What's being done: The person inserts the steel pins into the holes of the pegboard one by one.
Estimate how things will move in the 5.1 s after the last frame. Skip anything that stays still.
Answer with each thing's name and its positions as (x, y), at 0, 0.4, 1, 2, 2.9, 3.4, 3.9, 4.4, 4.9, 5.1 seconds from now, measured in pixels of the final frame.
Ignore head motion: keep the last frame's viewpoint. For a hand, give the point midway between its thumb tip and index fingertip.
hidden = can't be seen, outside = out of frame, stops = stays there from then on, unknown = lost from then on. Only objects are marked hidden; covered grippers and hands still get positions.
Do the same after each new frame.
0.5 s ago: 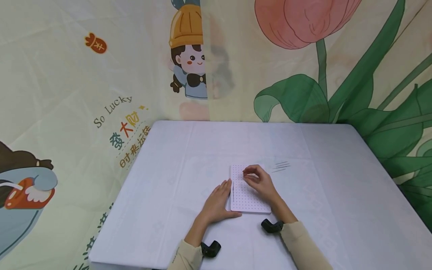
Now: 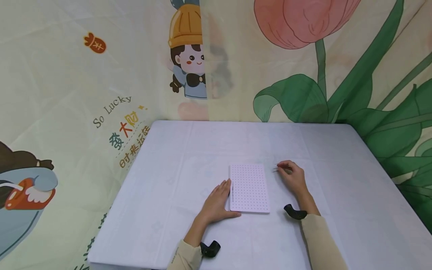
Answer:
thin steel pin: (277, 172) (276, 172) (277, 173) (281, 167) (281, 167) (281, 166) (257, 173) (235, 185) stops
right hand: (277, 167) (276, 171) (277, 173) (282, 168) (282, 166) (281, 164) (257, 169) (237, 182) (234, 183) (233, 184)

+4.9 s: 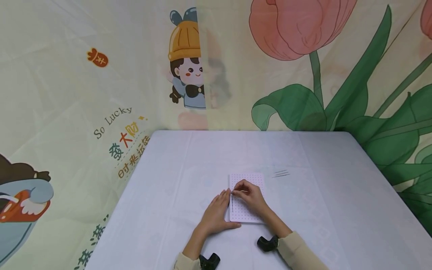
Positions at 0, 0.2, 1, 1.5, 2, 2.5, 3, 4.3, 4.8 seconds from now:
right hand: (233, 191) (232, 192) (230, 193) (233, 189) (253, 180) (281, 175) stops

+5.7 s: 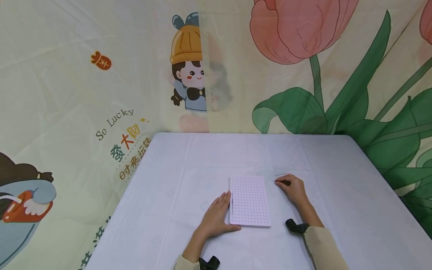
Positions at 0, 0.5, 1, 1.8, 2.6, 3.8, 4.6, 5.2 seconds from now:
thin steel pin: (276, 181) (274, 182) (273, 179) (239, 189) (232, 192) (232, 194) hidden hidden
right hand: (276, 183) (276, 183) (274, 176) (240, 185) (232, 190) (231, 193) (240, 185) (283, 176)

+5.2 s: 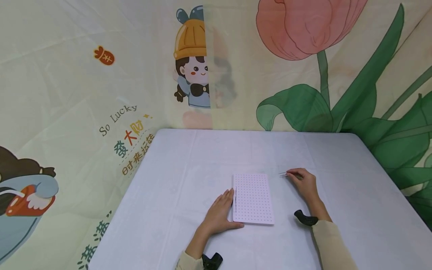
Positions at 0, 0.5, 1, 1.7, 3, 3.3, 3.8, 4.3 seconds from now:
thin steel pin: (286, 176) (286, 176) (284, 176) (286, 176) (251, 184) (243, 186) (236, 188) (235, 189)
right hand: (287, 174) (287, 176) (286, 176) (287, 175) (252, 178) (244, 181) (236, 184) (235, 187)

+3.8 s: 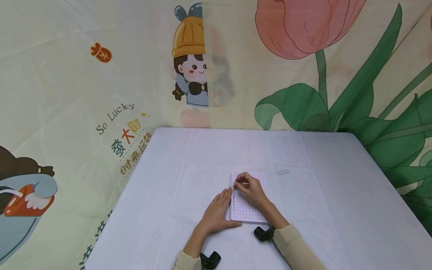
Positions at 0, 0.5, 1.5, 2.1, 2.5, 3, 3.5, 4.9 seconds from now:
right hand: (235, 183) (233, 186) (234, 186) (234, 185) (235, 184) (265, 167) (285, 169) (284, 175)

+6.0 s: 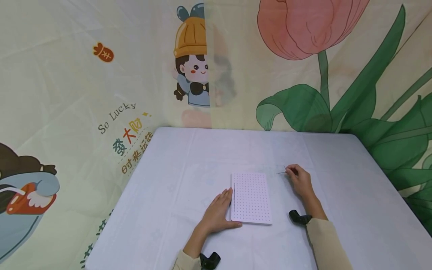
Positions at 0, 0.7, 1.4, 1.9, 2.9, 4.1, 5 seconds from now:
thin steel pin: (286, 171) (262, 178) (258, 179) (241, 182) (234, 185) (234, 186) hidden
right hand: (286, 169) (264, 174) (259, 172) (241, 177) (233, 182) (235, 182) (291, 164)

